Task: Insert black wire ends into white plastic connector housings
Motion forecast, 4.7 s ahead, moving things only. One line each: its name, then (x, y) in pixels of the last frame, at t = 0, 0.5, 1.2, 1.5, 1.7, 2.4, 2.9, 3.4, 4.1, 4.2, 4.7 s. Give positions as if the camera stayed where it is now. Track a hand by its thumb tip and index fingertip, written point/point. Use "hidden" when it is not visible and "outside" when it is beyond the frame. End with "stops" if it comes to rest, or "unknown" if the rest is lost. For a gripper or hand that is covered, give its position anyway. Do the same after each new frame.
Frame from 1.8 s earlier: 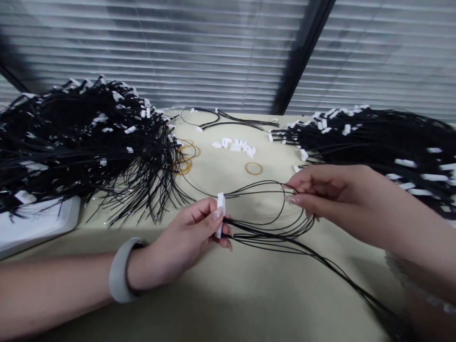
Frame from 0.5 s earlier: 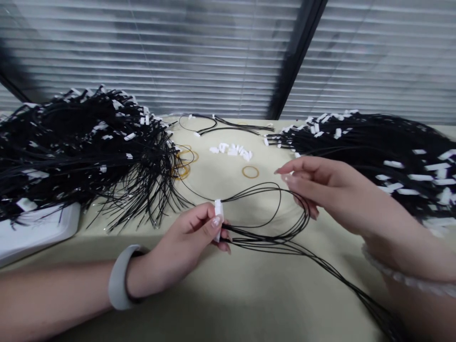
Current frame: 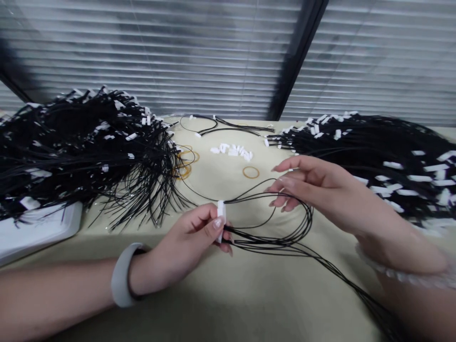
black wire harness with white connectors: (259, 225) (264, 230) (264, 225) (260, 223) (256, 217) (253, 217) (257, 216) (262, 222) (251, 232) (251, 233) (251, 240)
left hand: (230, 223)/(227, 233) (230, 228)/(231, 241) (230, 220)/(228, 227) (229, 215)/(227, 223) (226, 212)/(225, 218) (229, 216)/(227, 221) (229, 214)/(227, 218) (233, 222)/(229, 228) (233, 228)/(233, 242) (234, 229)/(233, 244) (238, 236)/(233, 254)
right hand: (281, 182)/(275, 182) (288, 210)/(290, 228) (288, 186)/(278, 196) (281, 171)/(276, 175) (280, 204)/(286, 211) (256, 216)/(269, 233) (296, 194)/(298, 198) (313, 173)/(306, 154) (258, 214)/(269, 232) (257, 213)/(269, 233) (254, 215)/(255, 230)

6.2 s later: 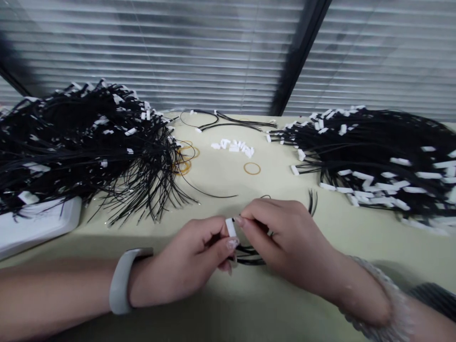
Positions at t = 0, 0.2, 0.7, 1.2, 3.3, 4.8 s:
black wire harness with white connectors: (247, 246) (247, 239) (257, 215) (251, 208) (254, 209) (252, 235)
left hand: (236, 240)/(235, 256) (239, 236)/(234, 245) (231, 214)/(227, 223) (226, 203)/(222, 214) (227, 202)/(224, 216) (238, 230)/(229, 244)
right hand: (246, 220)/(250, 233) (248, 213)/(255, 226) (277, 206)/(303, 226) unknown

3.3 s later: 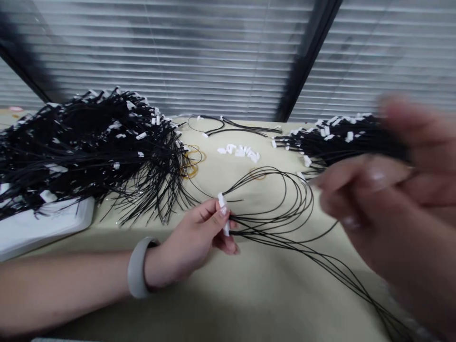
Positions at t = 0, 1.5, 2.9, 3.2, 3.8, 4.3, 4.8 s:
black wire harness with white connectors: (261, 213) (258, 239) (257, 236) (256, 242) (259, 221) (252, 213) (250, 214)
left hand: (234, 206)/(230, 219) (244, 233)/(235, 247) (244, 229)/(234, 244) (249, 237)/(240, 250) (238, 214)/(232, 229) (232, 208)/(228, 223) (231, 208)/(227, 224)
right hand: (345, 178)/(347, 133) (267, 215)/(265, 229) (261, 212)/(258, 221) (256, 216)/(255, 226) (281, 225)/(278, 229) (262, 228)/(268, 240) (258, 228)/(267, 242)

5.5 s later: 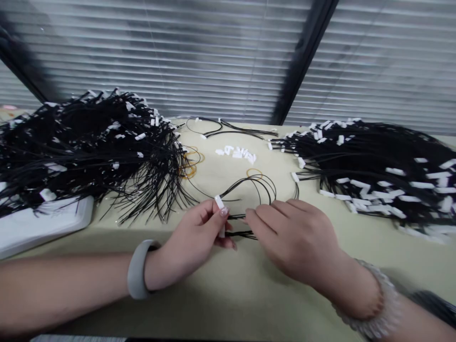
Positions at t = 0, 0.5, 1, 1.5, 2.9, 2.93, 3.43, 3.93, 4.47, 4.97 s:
black wire harness with white connectors: (247, 211) (251, 202) (251, 212) (248, 226) (245, 235) (245, 235) (256, 211) (253, 196) (258, 203) (253, 196)
left hand: (231, 206)/(225, 224) (225, 203)/(221, 217) (229, 210)/(225, 223) (236, 224)/(231, 239) (236, 230)/(234, 245) (236, 230)/(234, 244) (227, 210)/(226, 222) (219, 201)/(223, 210) (221, 206)/(225, 214) (221, 198)/(223, 208)
right hand: (258, 223)/(253, 223) (313, 172)/(309, 179) (278, 174)/(271, 157) (256, 210)/(245, 215) (246, 216)/(244, 226) (246, 216)/(244, 226) (268, 198)/(290, 211) (261, 214)/(257, 220) (249, 229)/(257, 236) unknown

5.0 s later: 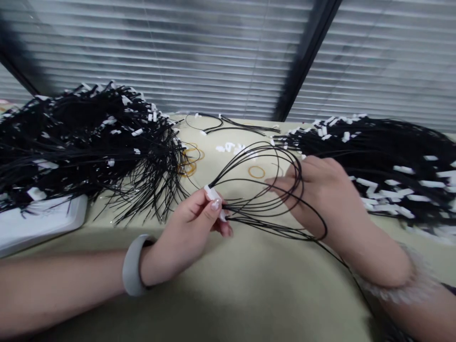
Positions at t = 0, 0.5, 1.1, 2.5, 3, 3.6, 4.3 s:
black wire harness with white connectors: (258, 196) (257, 197) (263, 215) (255, 220) (252, 226) (250, 205) (254, 211)
left hand: (223, 198)/(225, 209) (228, 198)/(228, 211) (230, 204)/(232, 217) (234, 208)/(231, 225) (236, 212)/(233, 228) (228, 201)/(228, 218) (232, 206)/(226, 222)

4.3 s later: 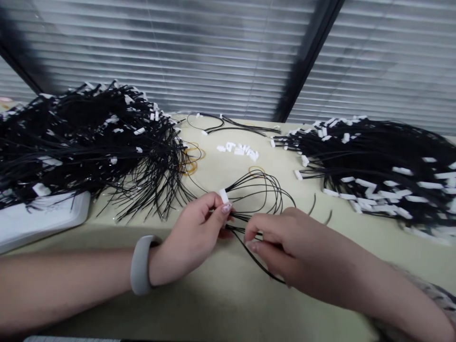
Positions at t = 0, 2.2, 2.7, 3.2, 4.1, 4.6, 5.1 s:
black wire harness with white connectors: (254, 209) (258, 204) (253, 217) (254, 224) (256, 219) (253, 206) (248, 195)
left hand: (232, 204)/(226, 220) (226, 197)/(226, 212) (231, 201)/(227, 220) (234, 207)/(231, 225) (232, 202)/(230, 218) (227, 196)/(227, 209) (220, 189)/(221, 204)

